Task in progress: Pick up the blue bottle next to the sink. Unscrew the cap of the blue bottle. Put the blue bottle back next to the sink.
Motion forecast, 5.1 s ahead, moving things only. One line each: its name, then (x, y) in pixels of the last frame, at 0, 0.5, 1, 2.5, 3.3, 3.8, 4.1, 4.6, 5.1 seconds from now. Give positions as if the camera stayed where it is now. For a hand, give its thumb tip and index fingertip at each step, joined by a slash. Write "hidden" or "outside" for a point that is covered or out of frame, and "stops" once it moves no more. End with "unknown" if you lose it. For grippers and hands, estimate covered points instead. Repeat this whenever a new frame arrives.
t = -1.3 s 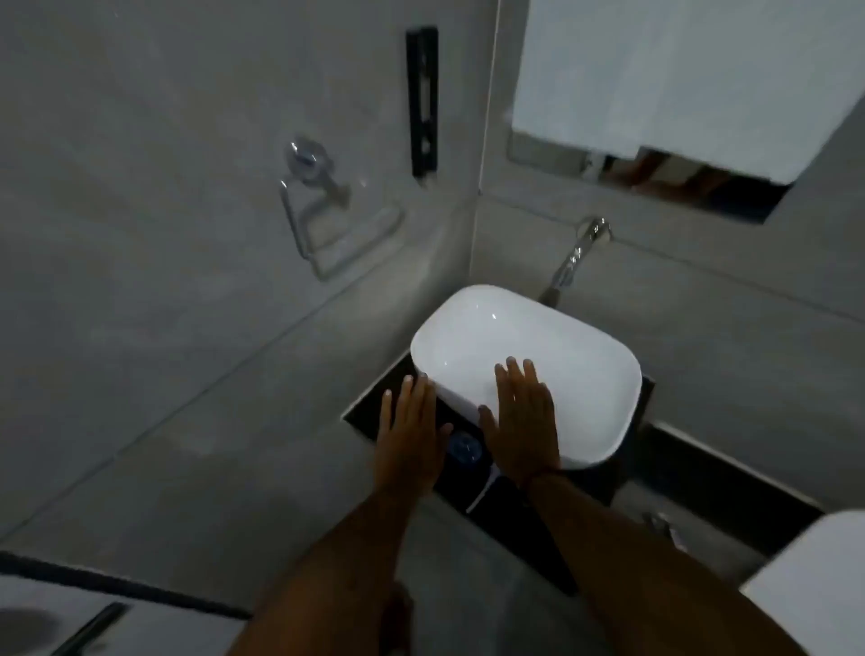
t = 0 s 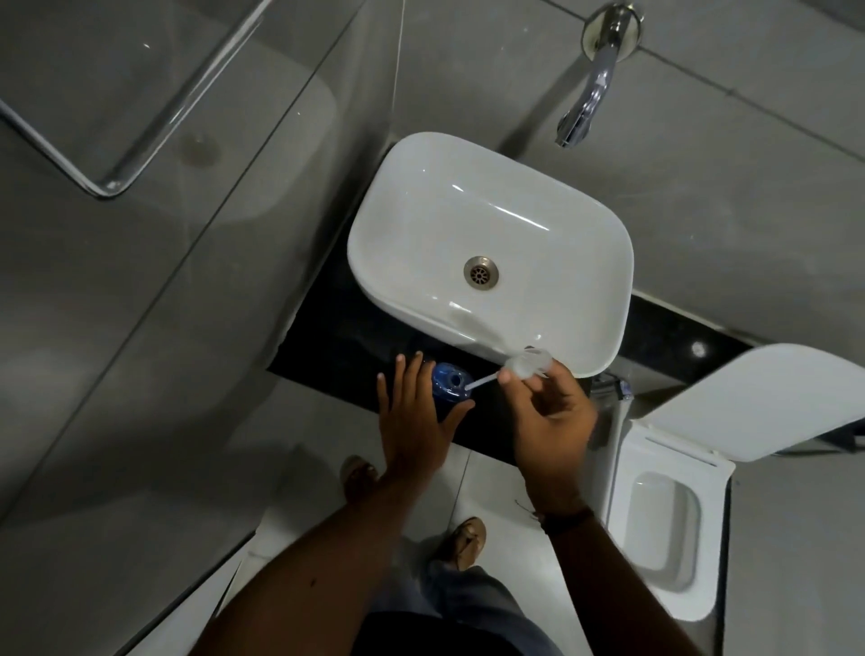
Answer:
blue bottle: (450, 383) (445, 383) (445, 381) (448, 387) (445, 386) (447, 388) (443, 385) (343, 338) (328, 337)
white pump cap with tube: (523, 365) (466, 378) (462, 376) (462, 382) (459, 383) (458, 382) (453, 380) (352, 330) (334, 329)
left hand: (470, 398)/(427, 365) (464, 395)/(429, 367) (453, 394)/(426, 368) (461, 399)/(425, 367) (456, 394)/(426, 368) (469, 401)/(430, 371) (466, 396)/(428, 367) (366, 347)/(326, 319) (353, 346)/(304, 316)
right hand: (508, 377)/(519, 356) (462, 389)/(470, 367) (444, 397)/(472, 402) (458, 414)/(457, 354) (446, 404)/(459, 379) (479, 386)/(463, 386) (472, 384)/(458, 384) (371, 330)/(359, 338) (357, 330)/(346, 334)

